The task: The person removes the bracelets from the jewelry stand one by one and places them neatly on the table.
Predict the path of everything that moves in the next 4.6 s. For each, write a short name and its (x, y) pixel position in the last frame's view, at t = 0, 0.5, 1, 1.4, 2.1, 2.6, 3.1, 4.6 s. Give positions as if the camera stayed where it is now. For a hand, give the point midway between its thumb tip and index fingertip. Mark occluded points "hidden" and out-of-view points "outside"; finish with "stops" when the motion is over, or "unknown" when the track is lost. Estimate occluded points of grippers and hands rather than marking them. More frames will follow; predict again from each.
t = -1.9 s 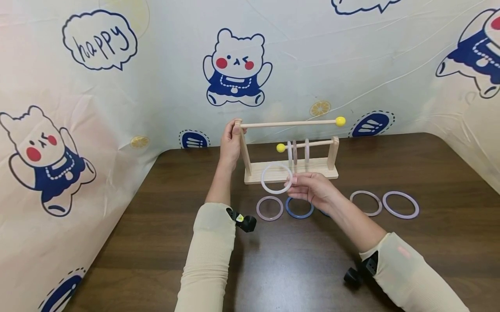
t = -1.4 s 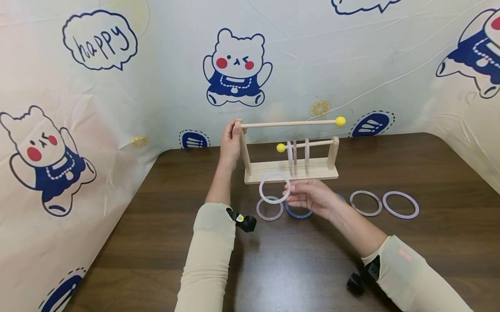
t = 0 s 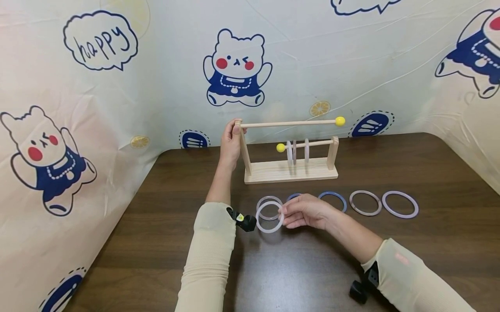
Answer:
pale gray-white bangle: (270, 217) (268, 227) (267, 239) (268, 240) stops
right hand: (272, 213) (270, 223) (270, 234) (274, 236) (278, 235) (280, 230) (278, 226) (276, 194)

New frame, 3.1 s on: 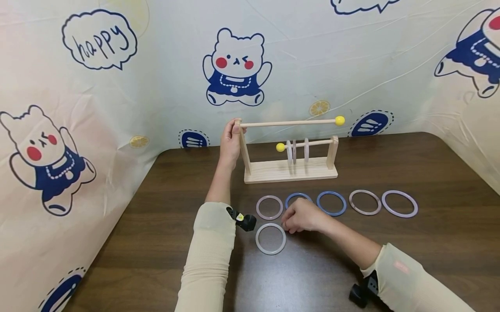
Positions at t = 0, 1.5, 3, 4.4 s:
right hand: (278, 226) (276, 194) (281, 173) (285, 157)

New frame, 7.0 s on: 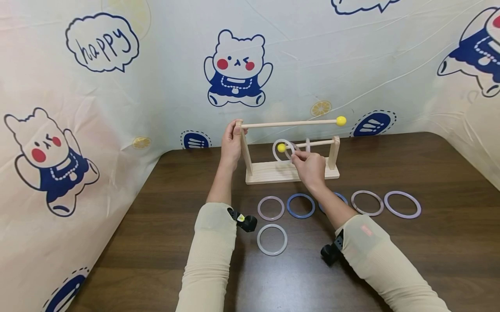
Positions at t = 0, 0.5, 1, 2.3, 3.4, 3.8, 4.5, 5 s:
lavender-white bangle: (284, 151) (281, 153) (282, 154) (289, 167) (298, 178) (298, 189) (299, 203) (303, 214)
right hand: (285, 154) (284, 155) (286, 157) (295, 167) (303, 177) (303, 186) (304, 199) (306, 209)

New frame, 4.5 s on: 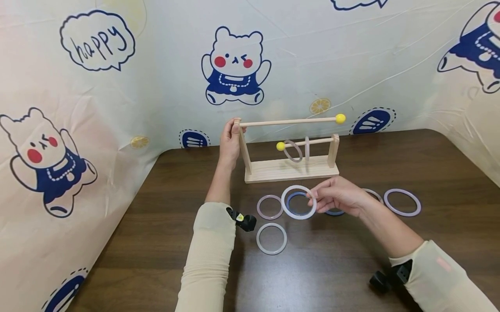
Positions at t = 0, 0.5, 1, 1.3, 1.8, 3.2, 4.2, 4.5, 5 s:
lavender-white bangle: (298, 202) (302, 213) (305, 223) (307, 231) (309, 237) (308, 234) stops
right hand: (303, 198) (305, 208) (308, 218) (310, 223) (313, 227) (312, 226) (311, 225) (312, 223) (311, 220)

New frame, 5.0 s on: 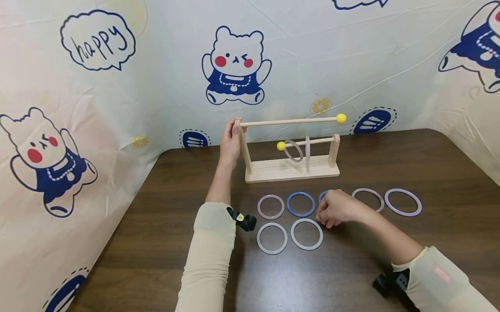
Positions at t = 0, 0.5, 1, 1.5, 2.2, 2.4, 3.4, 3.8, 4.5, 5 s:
right hand: (312, 220) (309, 219) (305, 213) (303, 204) (300, 189) (299, 184) (299, 169) (298, 168) (297, 159) (290, 153)

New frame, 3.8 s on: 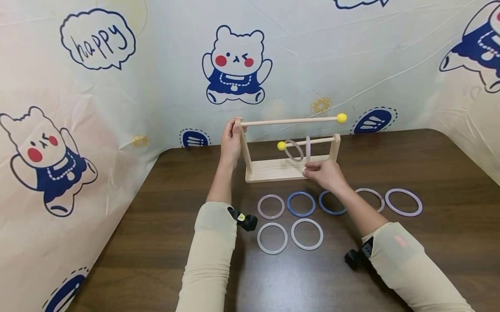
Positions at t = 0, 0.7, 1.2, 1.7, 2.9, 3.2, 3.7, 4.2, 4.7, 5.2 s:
translucent dusty pink bangle: (294, 150) (294, 150) (292, 149) (291, 150) (287, 150) (284, 150) (282, 150) (287, 152) (290, 157) (294, 160)
right hand: (298, 168) (297, 159) (291, 152) (289, 151) (286, 151) (284, 152) (282, 152) (289, 155) (294, 158) (300, 161)

